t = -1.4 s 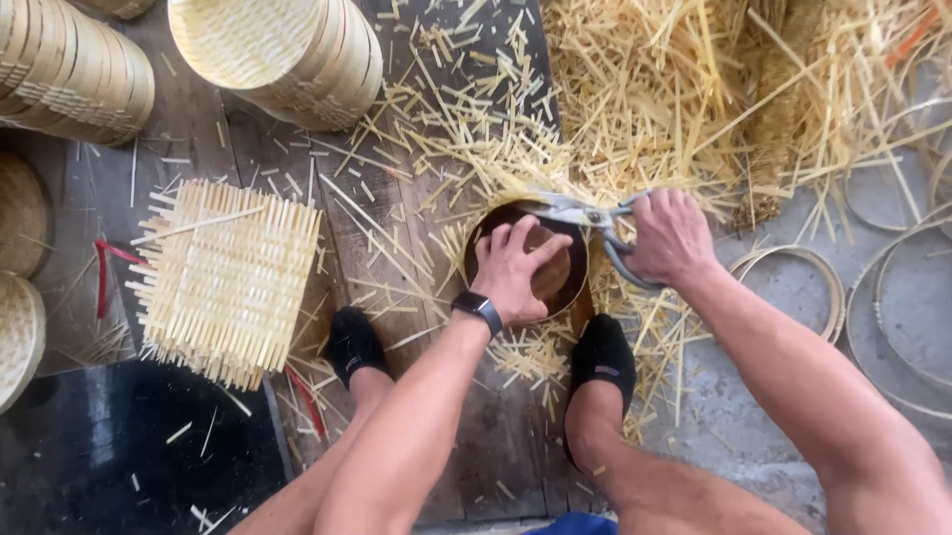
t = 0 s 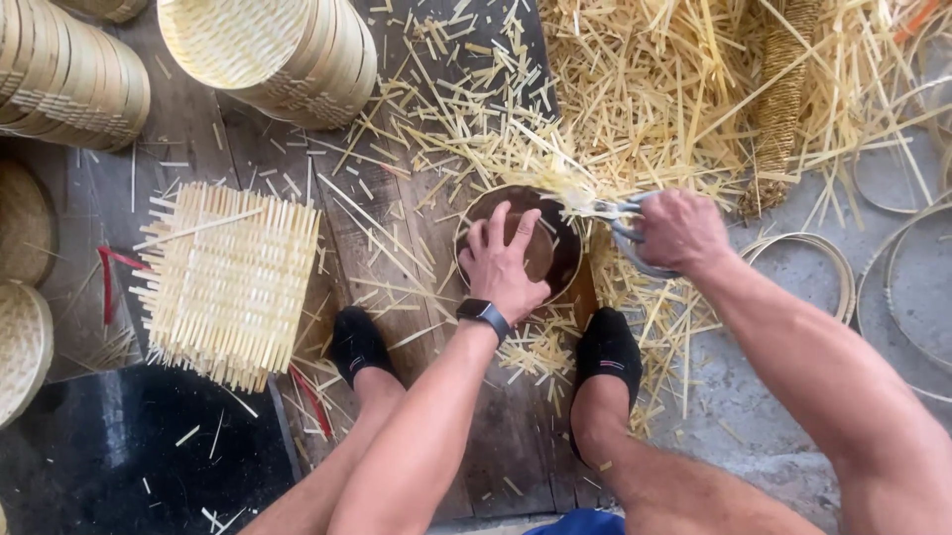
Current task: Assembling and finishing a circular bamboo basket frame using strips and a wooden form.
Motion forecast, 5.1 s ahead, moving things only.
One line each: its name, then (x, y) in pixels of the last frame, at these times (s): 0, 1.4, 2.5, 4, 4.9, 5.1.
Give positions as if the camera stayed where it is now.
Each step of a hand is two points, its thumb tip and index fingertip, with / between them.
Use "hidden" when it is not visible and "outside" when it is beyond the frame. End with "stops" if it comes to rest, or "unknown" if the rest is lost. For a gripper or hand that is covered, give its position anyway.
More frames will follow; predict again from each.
metal scissors: (613, 211) (678, 178) stops
round dark wooden form: (519, 248) (538, 260) (535, 248) (681, 245) (674, 249) (673, 253)
round woven bamboo basket: (519, 250) (537, 262) (535, 249) (492, 231) outside outside
left hand: (546, 283)/(534, 208) (556, 196)/(548, 193) (501, 276)/(510, 275) (557, 272)/(533, 233) (259, 70)/(271, 43) (266, 72)/(263, 33)
right hand: (630, 225)/(659, 214) (588, 241)/(594, 247) (577, 275)/(571, 281) (642, 268)/(693, 208) stops

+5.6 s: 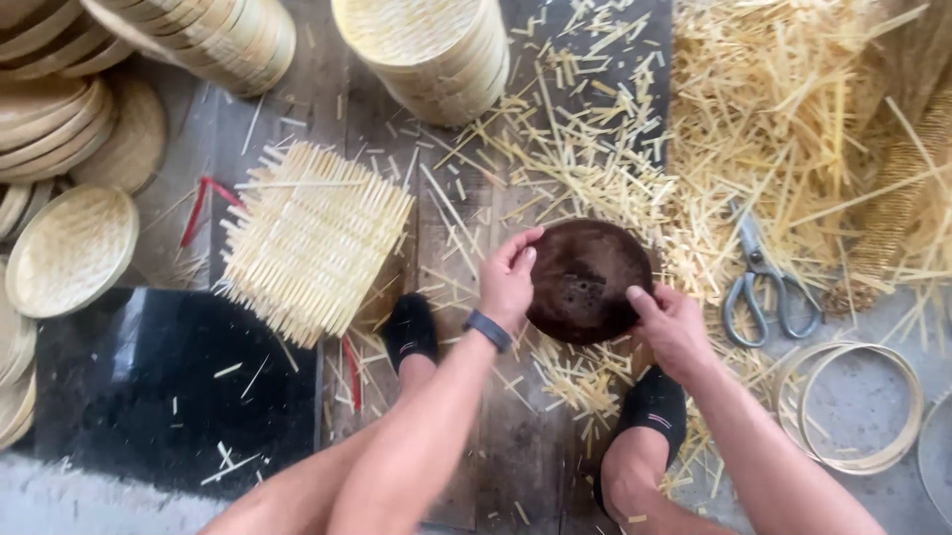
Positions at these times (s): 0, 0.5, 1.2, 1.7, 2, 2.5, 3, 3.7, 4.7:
round dark wooden form: (588, 279) (561, 274) (561, 274) hidden hidden hidden hidden hidden hidden
woven bamboo mat: (324, 242) (310, 235) (328, 242) (577, 281) (583, 281) (595, 278) (583, 287) stops
thin bamboo hoop: hidden hidden hidden hidden hidden (860, 411) (931, 301) (627, 378) (656, 350)
left hand: (527, 251)/(531, 233) (348, 266)/(335, 246) (349, 256)/(340, 234) (562, 346)/(568, 324) (519, 284)/(513, 272) (525, 284)/(502, 251) (594, 238)/(579, 217) (578, 242)/(589, 307) (580, 237)/(582, 271)
right hand: (633, 292)/(631, 301) (641, 295)/(632, 298) (652, 300)/(638, 304) (637, 295)/(639, 284) (640, 295)/(645, 282) (785, 422)/(810, 421) (850, 383)/(833, 386) (619, 317)/(618, 301) (767, 262)/(731, 298)

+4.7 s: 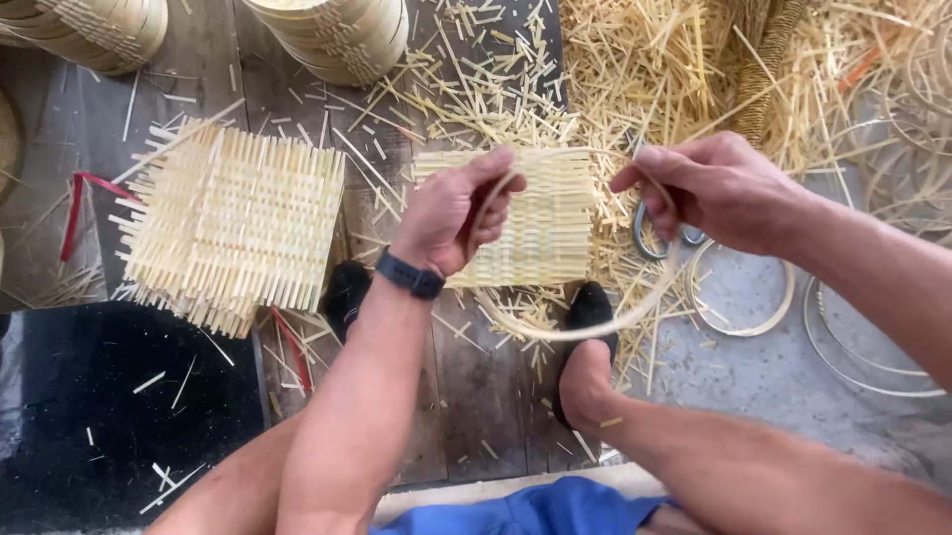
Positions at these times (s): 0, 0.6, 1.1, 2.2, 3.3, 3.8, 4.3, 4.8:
woven bamboo mat: (513, 217) (513, 217) (513, 217) (513, 217) (507, 195) (496, 218) (491, 215) (508, 185)
thin bamboo hoop: (577, 242) (493, 182) (498, 213) (503, 224) (504, 204) (495, 224) (490, 220) (505, 189)
left hand: (497, 148)/(504, 182) (392, 141)/(414, 164) (440, 216)/(431, 213) (443, 220)/(438, 218) (487, 154)/(491, 154) (488, 156)/(487, 160) (488, 154)/(487, 160) (517, 163)/(507, 151)
right hand: (651, 147)/(628, 189) (584, 165)/(573, 171) (558, 205)/(561, 193) (564, 217)/(570, 211) (486, 258)/(480, 216) (511, 155)/(511, 173) (515, 160)/(515, 174) (774, 201)/(779, 211)

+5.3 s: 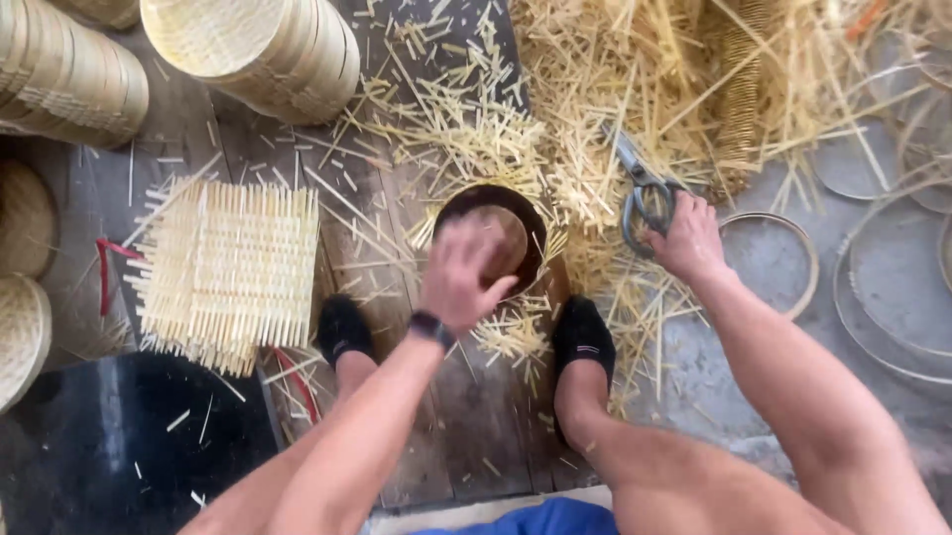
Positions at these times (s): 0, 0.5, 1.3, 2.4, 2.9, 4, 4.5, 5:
metal scissors: (643, 181) (652, 211) (575, 202) (590, 207) (575, 200) (592, 196) (595, 201) (641, 201)
left hand: (515, 283)/(500, 236) (517, 277)/(525, 213) (519, 275)/(509, 208) (514, 285)/(533, 225) (527, 272)/(505, 203) (529, 259)/(481, 196) (526, 275)/(499, 202) (524, 290)/(523, 223)
right hand: (649, 231)/(676, 194) (633, 249)/(663, 248) (590, 222)/(626, 199) (606, 224)/(638, 203) (597, 222)/(627, 193) (604, 219)/(640, 202) (608, 222)/(645, 209) (644, 243)/(674, 240)

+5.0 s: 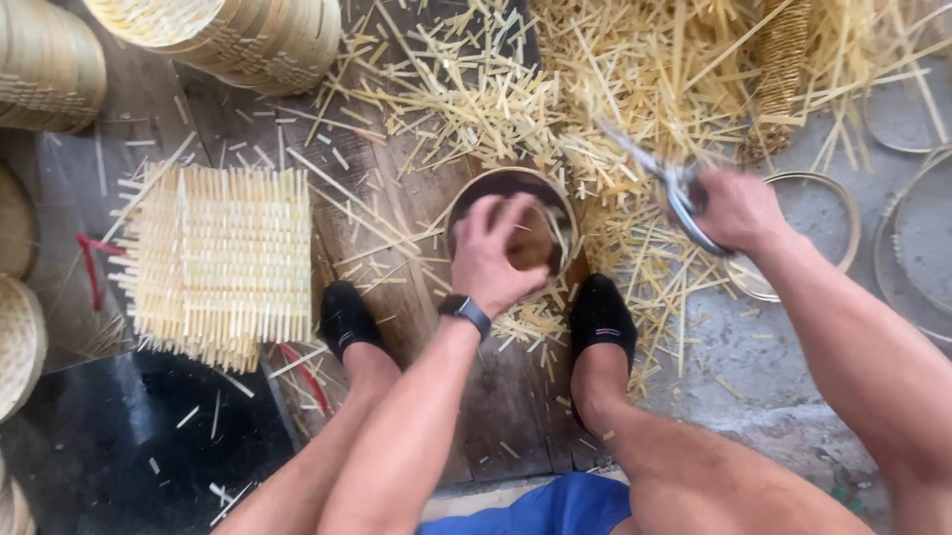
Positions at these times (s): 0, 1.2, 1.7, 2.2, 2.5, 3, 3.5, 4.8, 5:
metal scissors: (668, 178) (653, 153) stops
round dark wooden form: (512, 229) (522, 244) (520, 233) (526, 236) (521, 226) (539, 213) (538, 224) (681, 198) (681, 196)
woven bamboo mat: (512, 230) (522, 244) (521, 234) (527, 237) (522, 227) (539, 214) (537, 226) (498, 224) (497, 220)
left hand: (540, 281)/(537, 209) (524, 172)/(517, 169) (469, 181)/(467, 185) (467, 234)/(467, 236) (501, 274)/(502, 269) (470, 166)/(467, 168) (479, 186)/(477, 188) (450, 278)/(429, 251) (444, 281)/(482, 262)
right hand: (669, 222)/(701, 217) (578, 226)/(576, 218) (576, 234)/(585, 228) (590, 227)/(588, 234) (574, 257)/(570, 262) (602, 238)/(610, 218) (596, 232)/(614, 206) (700, 216)/(730, 150) (704, 217)/(728, 152)

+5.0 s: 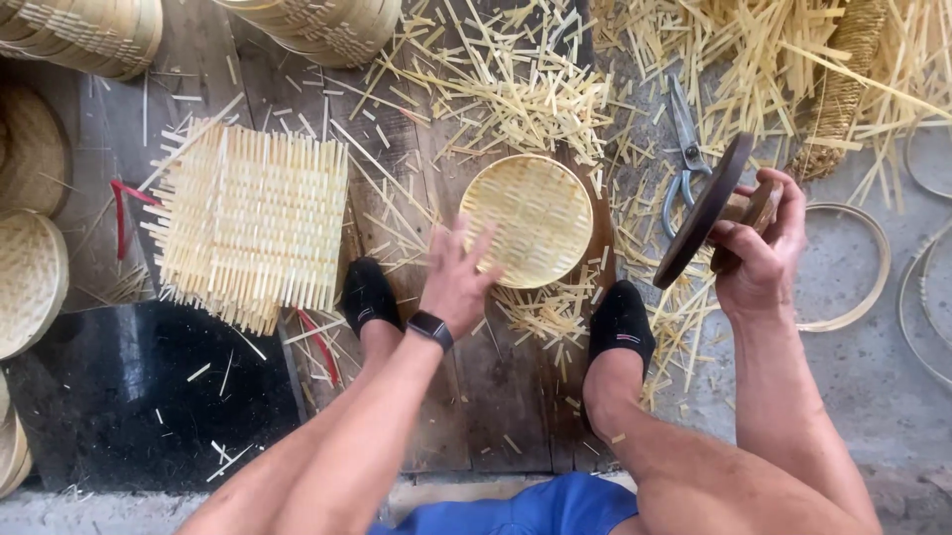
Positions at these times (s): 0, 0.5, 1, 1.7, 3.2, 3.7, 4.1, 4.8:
round dark wooden form: (712, 213) (713, 220) (721, 221) (671, 231) hidden hidden hidden hidden
woven bamboo mat: (525, 220) (547, 195) outside outside outside outside hidden hidden
woven bamboo mat: (271, 218) (271, 218) (271, 218) (271, 218) (530, 224) (528, 224) (552, 204) (524, 229)
thin bamboo hoop: hidden hidden hidden hidden hidden (847, 281) (868, 278) (840, 281)
left hand: (467, 271)/(507, 257) (494, 240)/(526, 229) outside (423, 108)/(407, 112) (455, 235)/(421, 216) (469, 238)/(449, 218) (524, 267)/(505, 277) (530, 293)/(531, 291)
right hand: (734, 234)/(765, 174) (734, 236)/(768, 177) (737, 234)/(771, 183) (715, 224)/(684, 195) (599, 229)/(606, 216) (765, 283)/(793, 276) (819, 318)/(825, 310) (516, 165)/(518, 151)

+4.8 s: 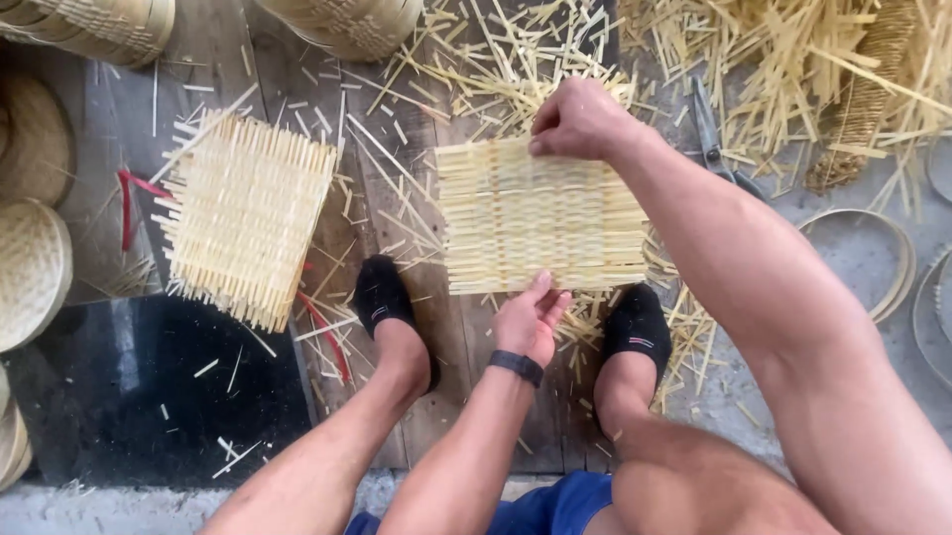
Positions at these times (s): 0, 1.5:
woven bamboo mat: (541, 214) (581, 207)
thin bamboo hoop: (848, 267) (800, 271)
left hand: (541, 278)/(541, 276) (718, 284)/(716, 257)
right hand: (533, 149)/(534, 136) (859, 304)/(858, 276)

